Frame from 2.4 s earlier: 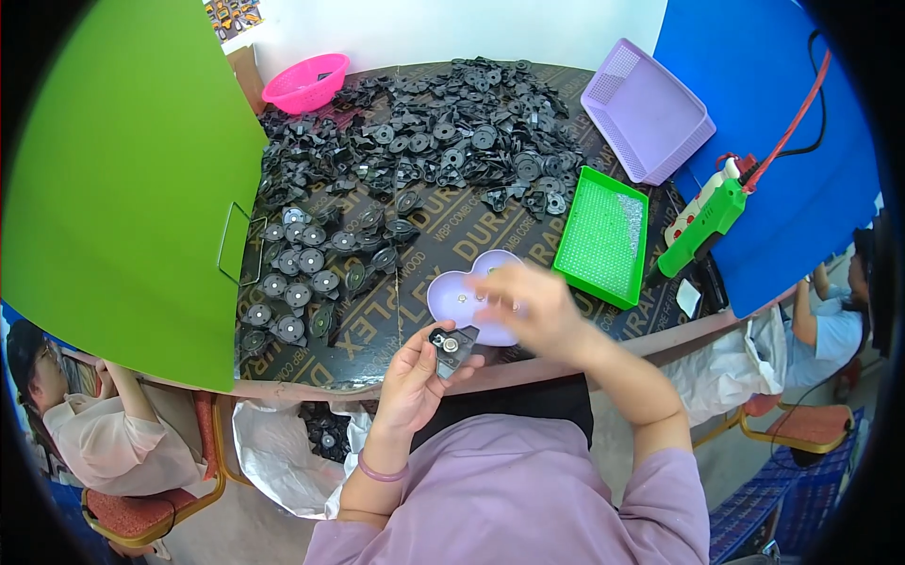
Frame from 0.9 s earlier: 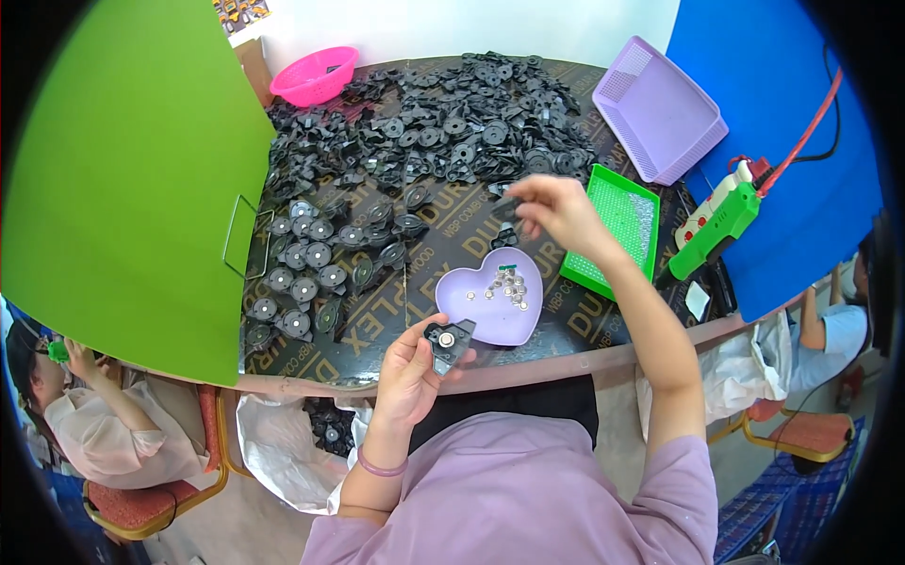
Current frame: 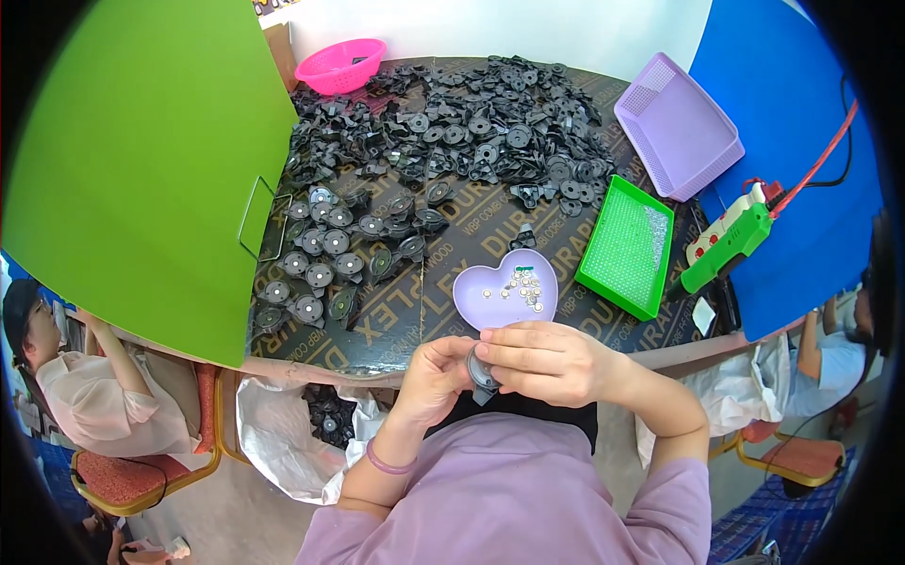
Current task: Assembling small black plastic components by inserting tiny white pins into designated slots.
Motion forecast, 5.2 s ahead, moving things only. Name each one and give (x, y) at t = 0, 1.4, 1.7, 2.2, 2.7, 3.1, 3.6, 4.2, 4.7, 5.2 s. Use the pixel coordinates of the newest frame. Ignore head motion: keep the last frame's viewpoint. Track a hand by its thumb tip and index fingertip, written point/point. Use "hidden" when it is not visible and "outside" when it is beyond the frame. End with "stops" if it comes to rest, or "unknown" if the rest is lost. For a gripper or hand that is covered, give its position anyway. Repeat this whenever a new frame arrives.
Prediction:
black plastic bracket: (482, 387) hidden (384, 301) stops
black plastic disc: (481, 370) hidden (385, 297) stops
black plastic bracket: (523, 237) (523, 237) (523, 237) (455, 328) (436, 326) (434, 325) (466, 341) (470, 345) (468, 339) (501, 358)
small silver insert: hidden hidden hidden hidden hidden hidden hidden (468, 343) (466, 336) (496, 336)
left hand: (465, 365)/(479, 347) (356, 334)/(340, 321) (381, 333)/(366, 317) (445, 333)/(450, 298) (421, 332)/(424, 303) (419, 333)/(421, 305) (448, 339)/(463, 323) (445, 347)/(460, 322) (451, 349)/(452, 320) (487, 359)/(474, 328)
right hand: (508, 386)/(505, 367) (411, 267)/(415, 255) (512, 216)/(512, 204) (465, 310)/(470, 303) (491, 352)/(488, 320) (495, 349)/(494, 337) (489, 352)/(484, 337) (568, 218)/(574, 204) (571, 207)/(570, 199) (501, 311)/(510, 314)

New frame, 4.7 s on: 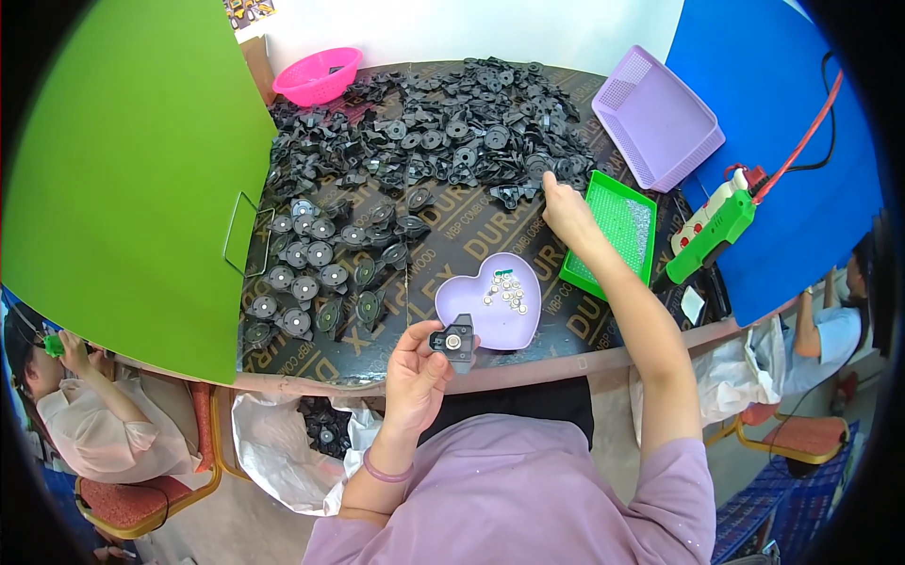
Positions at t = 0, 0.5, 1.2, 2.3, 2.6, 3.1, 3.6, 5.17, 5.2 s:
black plastic bracket: (455, 343) (490, 360) (478, 353) (433, 241) stops
black plastic disc: hidden (481, 339) (472, 347) (431, 238) stops
black plastic bracket: hidden hidden hidden hidden (471, 182) (437, 337) (426, 334) (476, 349) (471, 350)
small silver insert: (452, 340) (482, 339) hidden hidden hidden hidden hidden hidden hidden
left hand: (439, 354)/(438, 326) (476, 362)/(460, 332) (470, 366)/(450, 344) (395, 342)/(390, 325) (412, 344)/(400, 316) (420, 350)/(422, 315) (406, 346)/(410, 311) (452, 358)/(461, 325) (451, 358)/(460, 325)
right hand: (553, 204)/(552, 197) (485, 314)/(495, 316) (482, 340)/(492, 317) (475, 181)/(460, 168) (472, 197)/(471, 190) (519, 305)/(507, 283) (531, 343)/(528, 321) (535, 217)/(518, 194) (538, 212)/(518, 189)

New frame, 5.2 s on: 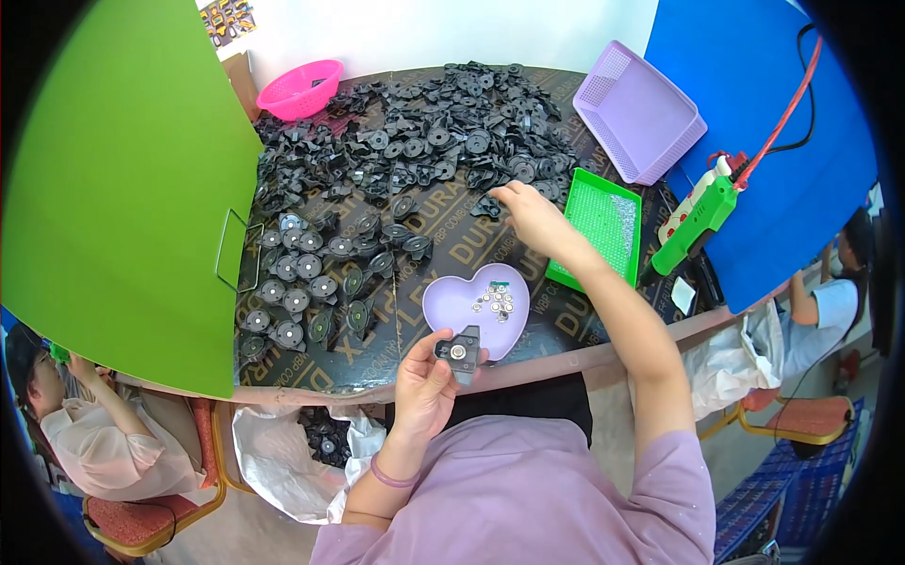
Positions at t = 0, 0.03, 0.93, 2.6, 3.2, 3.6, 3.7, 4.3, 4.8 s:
black plastic bracket: (461, 353) (457, 354) (455, 351) (371, 223) (357, 221) (349, 219) stops
black plastic disc: hidden hidden (501, 275) (374, 217) (358, 217) (349, 217) stops
left hand: (438, 363)/(446, 330) (437, 363)/(445, 330) (436, 361)/(439, 330) (379, 351)/(395, 328) (353, 357)/(365, 347) (360, 357)/(369, 349) (365, 355)/(373, 342) (404, 344)/(425, 322) (408, 337)/(424, 317)
right hand: (514, 218)/(496, 197) (517, 214)/(496, 192) (499, 283)/(487, 274) (380, 235)/(374, 218) (358, 213)/(344, 207) (382, 189)/(387, 189) (384, 180)/(391, 180) (491, 332)/(480, 301) (510, 364)/(505, 354)

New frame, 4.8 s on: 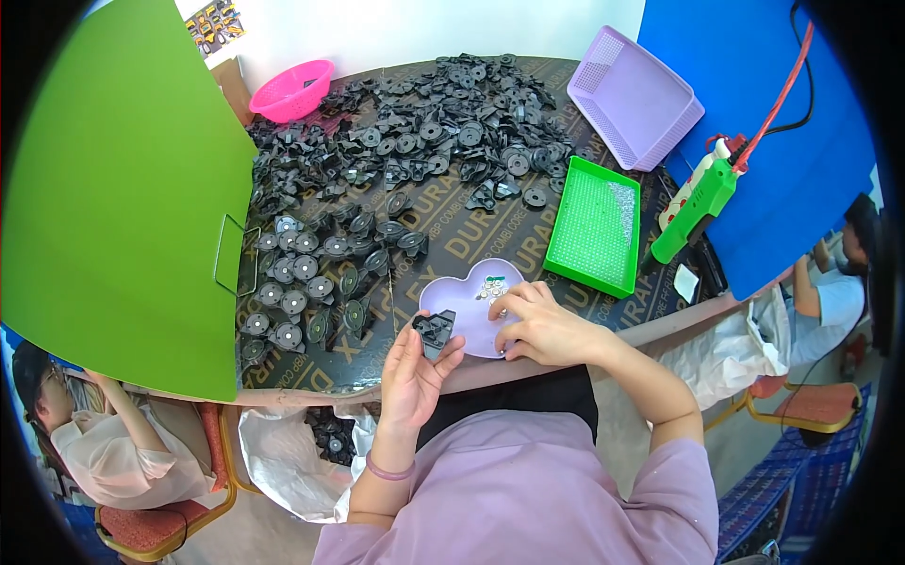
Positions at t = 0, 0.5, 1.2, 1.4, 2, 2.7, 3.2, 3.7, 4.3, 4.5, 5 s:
black plastic bracket: (434, 332) (438, 335) (447, 339) (459, 350) (451, 346) (429, 348) (451, 350) (449, 389) (446, 383) (430, 373) (417, 221)
black plastic disc: (534, 198) (534, 198) (534, 198) (534, 198) (527, 196) (518, 194) (491, 292) (463, 372) (451, 369) (438, 358) (418, 217)
small silver insert: hidden hidden (484, 298) (476, 308) (453, 341) (434, 344) (453, 345) (466, 370) hidden hidden hidden
left hand: (407, 333)/(424, 312) (413, 335)/(428, 314) (428, 338)/(446, 319) (440, 344)/(461, 324) (428, 345)/(446, 323) (414, 348)/(430, 324) (427, 346)/(451, 325) (442, 359)/(476, 348) (437, 355)/(463, 340) (425, 351)/(452, 332) (393, 347)/(414, 326)
right hand: (512, 358)/(507, 348) (505, 330)/(502, 323) (501, 311)/(500, 303) (483, 343)/(479, 334) (510, 204)/(503, 190) (520, 210)/(515, 194) (511, 290)/(509, 280) (493, 365)/(475, 344) (481, 391)/(465, 359) (473, 375)/(458, 350) (437, 229)/(431, 209)

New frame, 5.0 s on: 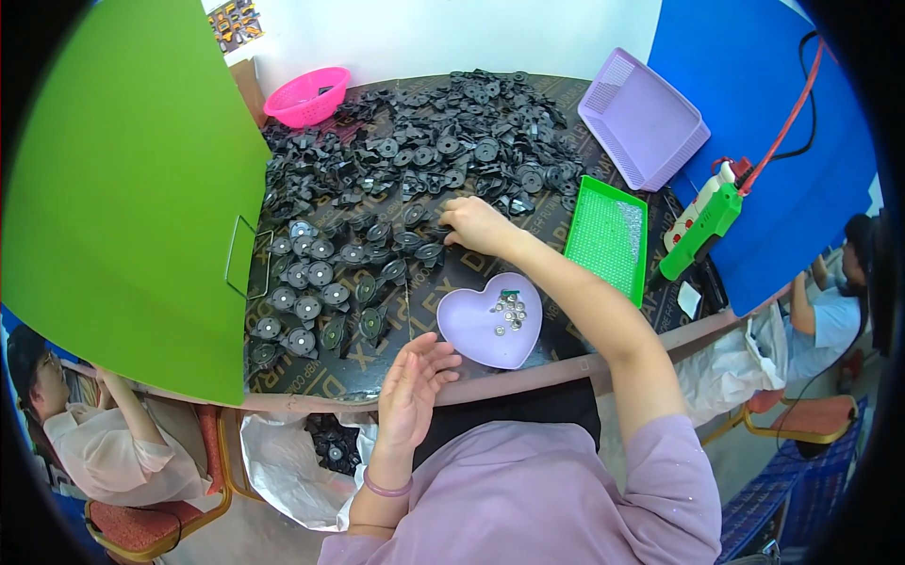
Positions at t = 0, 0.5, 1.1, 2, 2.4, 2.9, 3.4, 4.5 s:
black plastic bracket: (500, 214) (502, 214) (453, 359) (471, 358) (472, 363) (467, 362) (450, 365) (477, 363)
left hand: (410, 355)/(431, 335) (429, 356)/(448, 335) (423, 351)/(448, 329) (457, 368)/(468, 341) (453, 369)/(464, 342) (431, 365)/(452, 337) (414, 367)/(437, 340) (457, 374)/(460, 338)
right hand: (450, 242)/(445, 222) (512, 229)/(492, 209) (518, 359)/(505, 332) (488, 372)/(492, 363) (484, 365)/(487, 357) (526, 214)/(521, 192) (534, 192)/(529, 187) (564, 327)/(569, 319)

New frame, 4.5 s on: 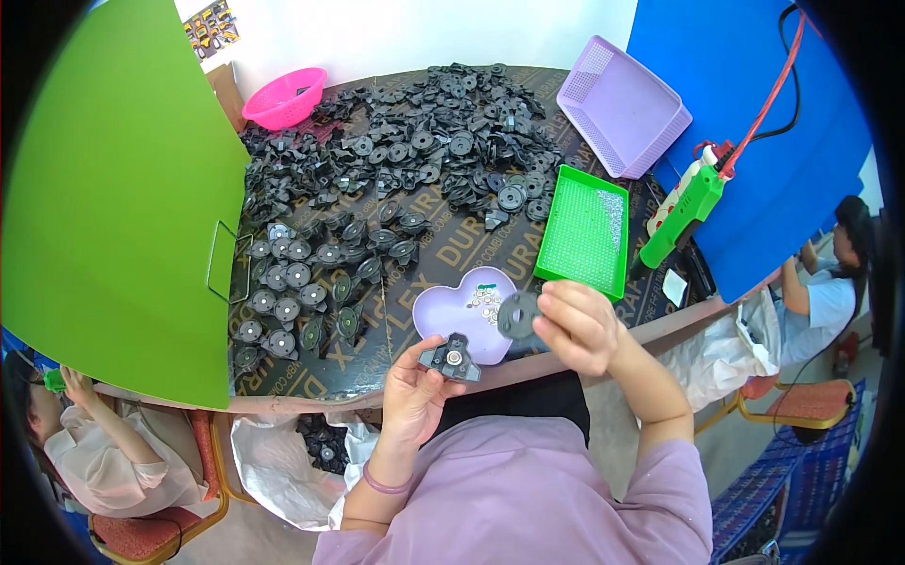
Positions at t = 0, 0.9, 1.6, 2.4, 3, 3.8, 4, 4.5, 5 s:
black plastic bracket: (452, 360) (440, 366) (433, 371) (436, 376) (406, 343) (395, 303) stops
black plastic disc: (519, 315) (458, 354) (448, 361) (444, 362) (411, 333) (394, 298) stops
black plastic disc: hidden hidden hidden hidden hidden hidden (472, 191) (471, 300) (420, 369)
left hand: (433, 372)/(436, 335) (455, 378)/(436, 352) (451, 384)/(424, 364) (457, 390)/(426, 373) (406, 357)/(394, 345) (370, 354)/(357, 345) (400, 356)/(391, 351) (442, 359)/(426, 324) (425, 362)/(420, 350)
right hand: (541, 320)/(544, 313) (472, 335)/(491, 341) (474, 380)/(459, 361) (481, 389)/(468, 364) (439, 365)/(429, 340) (440, 240)/(442, 221) (484, 212)/(480, 201) (487, 281)/(480, 274) (508, 226)/(507, 216)

